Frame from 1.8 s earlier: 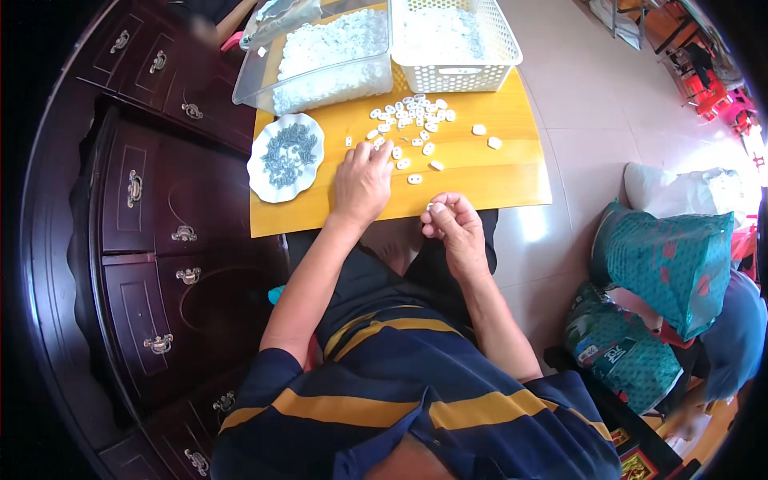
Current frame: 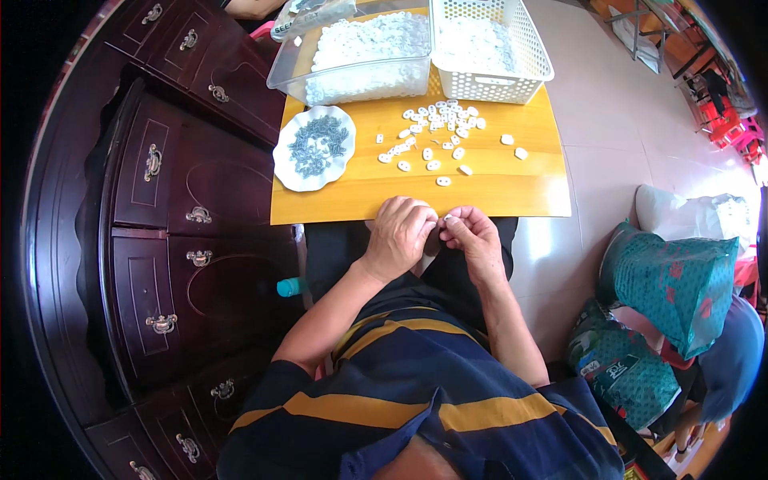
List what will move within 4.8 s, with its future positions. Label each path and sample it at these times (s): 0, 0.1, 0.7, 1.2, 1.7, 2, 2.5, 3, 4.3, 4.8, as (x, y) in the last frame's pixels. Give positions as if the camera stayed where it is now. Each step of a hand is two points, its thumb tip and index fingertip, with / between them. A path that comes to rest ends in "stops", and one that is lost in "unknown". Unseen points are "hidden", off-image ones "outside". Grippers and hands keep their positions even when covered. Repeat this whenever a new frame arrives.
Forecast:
small white plastic insert: (448, 220) (441, 224) hidden hidden hidden (449, 218) (448, 218) (447, 218) (444, 219) (465, 209)
left hand: (430, 220)/(428, 219) (435, 222)/(432, 221) (434, 225)/(434, 221) (432, 219)/(429, 219) (443, 222)/(440, 221) (442, 213)/(439, 213) (438, 214)/(437, 216) (440, 215)/(437, 216) (436, 216)/(436, 218) (435, 185)/(436, 171)
right hand: (451, 218)/(449, 216) (445, 221)/(442, 223) (446, 223)/(441, 236) (455, 213)/(449, 216) (454, 215)/(448, 220) (453, 219)/(449, 213) (454, 217)/(450, 213) (451, 220)/(449, 215) (448, 220)/(446, 219) (469, 210)/(468, 207)

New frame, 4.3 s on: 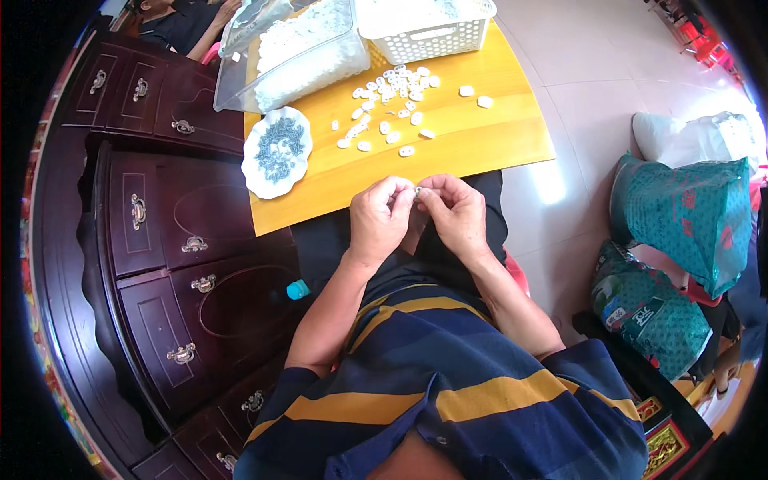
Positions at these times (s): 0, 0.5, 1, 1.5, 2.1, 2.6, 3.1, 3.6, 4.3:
small white plastic insert: (418, 190) (437, 174) (438, 173) (437, 175) (429, 183) (424, 184) (428, 182) stops
white oval two-hole plastic shell: (407, 151) (407, 151) (405, 149) (405, 167) (411, 177) (418, 182) (420, 181) (426, 183) (428, 186)
left hand: (408, 189)/(409, 191) (400, 157)/(398, 143) (404, 152)/(401, 146) (402, 167)/(402, 162) (412, 185)/(412, 168) (417, 187)/(419, 173) (417, 188)/(422, 174) (427, 194)/(428, 165) (429, 191)/(430, 174)
right hand: (423, 190)/(421, 189) (441, 175)/(439, 171) (445, 172)/(442, 168) (443, 173)/(439, 171) (434, 178)/(430, 175) (430, 183)/(426, 180) (427, 184)/(420, 182) (435, 179)/(427, 181) (439, 180)/(427, 181)

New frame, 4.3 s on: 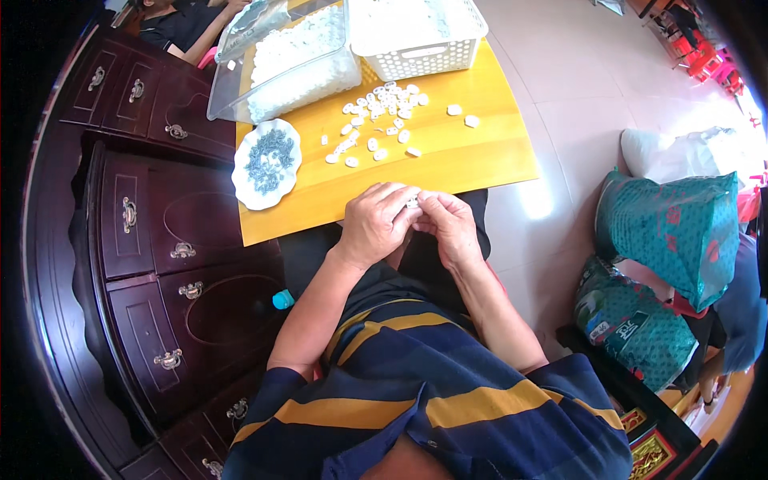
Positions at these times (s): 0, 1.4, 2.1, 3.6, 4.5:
white oval two-hole plastic shell: (413, 203) (467, 128) stops
left hand: (414, 208)/(415, 192) (383, 141)/(382, 131) (375, 126)/(370, 127) (380, 233)/(374, 233) (362, 227)/(354, 231)
right hand: (424, 197)/(412, 198) (448, 182)/(445, 186) (439, 187)/(435, 190) (395, 218)/(397, 228) (407, 129)/(408, 125)

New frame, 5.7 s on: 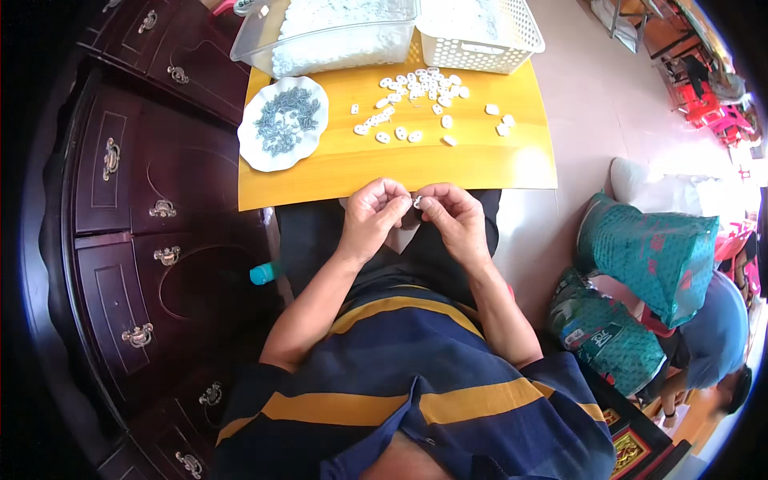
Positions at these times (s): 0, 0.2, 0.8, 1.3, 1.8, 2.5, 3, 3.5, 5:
white oval two-hole plastic shell: (450, 140) (450, 140) (450, 140) (450, 140) (450, 140) (441, 130) (438, 169) (431, 163) (436, 172)
small white plastic insert: (418, 202) (418, 202) (418, 201) (436, 190) (455, 179) (459, 174) (452, 179) (457, 178) (444, 182)
left hand: (408, 200)/(408, 202) (409, 198)/(409, 200) (413, 200)/(412, 205) (416, 198)/(415, 202) (428, 153)/(427, 143) (441, 146)/(443, 141) (436, 173)/(440, 161) (426, 167)/(431, 160) (428, 176)/(430, 165)
right hand: (424, 204)/(420, 195) (423, 202)/(419, 195) (421, 204)/(417, 199) (425, 200)/(421, 197) (457, 178)/(456, 169) (461, 175)/(460, 166) (454, 179)/(451, 169) (460, 178)/(457, 169) (448, 182)/(444, 173)

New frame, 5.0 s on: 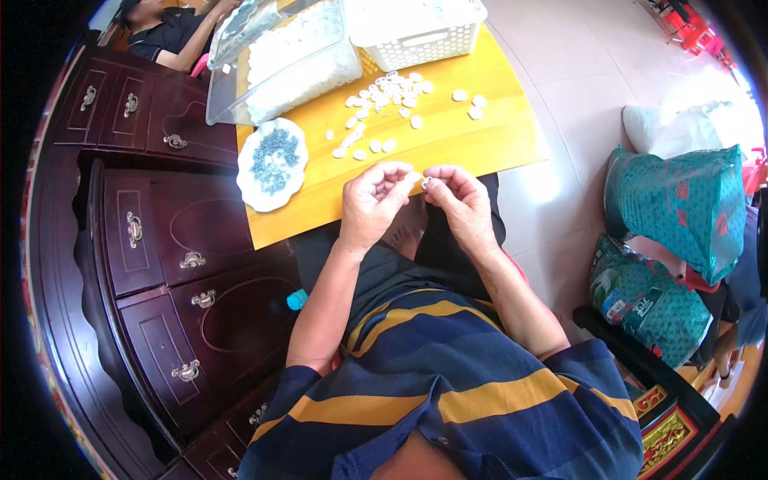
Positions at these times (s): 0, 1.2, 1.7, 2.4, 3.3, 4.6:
white oval two-hole plastic shell: (413, 175) (412, 172) (411, 173) (415, 179) (418, 183) (415, 197)
left hand: (409, 181)/(408, 170) (412, 182)/(413, 168) (411, 181)/(412, 169) (417, 189)/(416, 173) (421, 190)/(420, 174) (424, 195)/(425, 180)
right hand: (431, 181)/(426, 173) (425, 191)/(421, 186) (426, 191)/(420, 186) (425, 187)/(425, 177) (430, 181)/(423, 182) (430, 187)/(423, 195)

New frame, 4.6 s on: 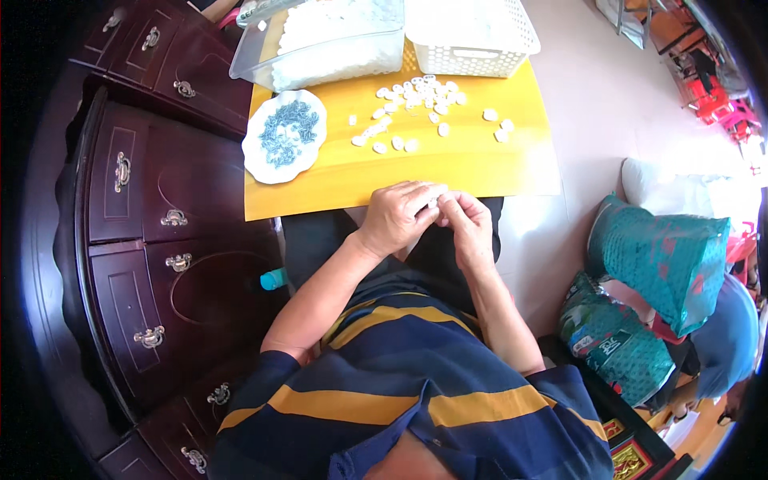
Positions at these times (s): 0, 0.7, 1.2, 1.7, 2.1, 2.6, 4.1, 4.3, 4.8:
white oval two-hole plastic shell: (433, 202) (520, 142) (524, 134) stops
small white plastic insert: (433, 118) (433, 118) (433, 118) (438, 114) (442, 112) (446, 109) (415, 222) stops
left hand: (437, 202)/(441, 187) (417, 120)/(415, 116) (416, 113)/(412, 111) (383, 173)/(386, 176) (400, 215)/(402, 213) (395, 221)/(398, 215) (414, 223)/(413, 217) (409, 226)/(408, 221) (405, 219)/(405, 214)
right hand: (444, 195)/(435, 201) (513, 149)/(521, 140) (446, 116)/(450, 112) (441, 118)/(450, 119) (435, 110)/(443, 109) (434, 107)/(443, 107) (418, 219)/(422, 222) (413, 223)/(417, 224) (417, 217)/(413, 215)

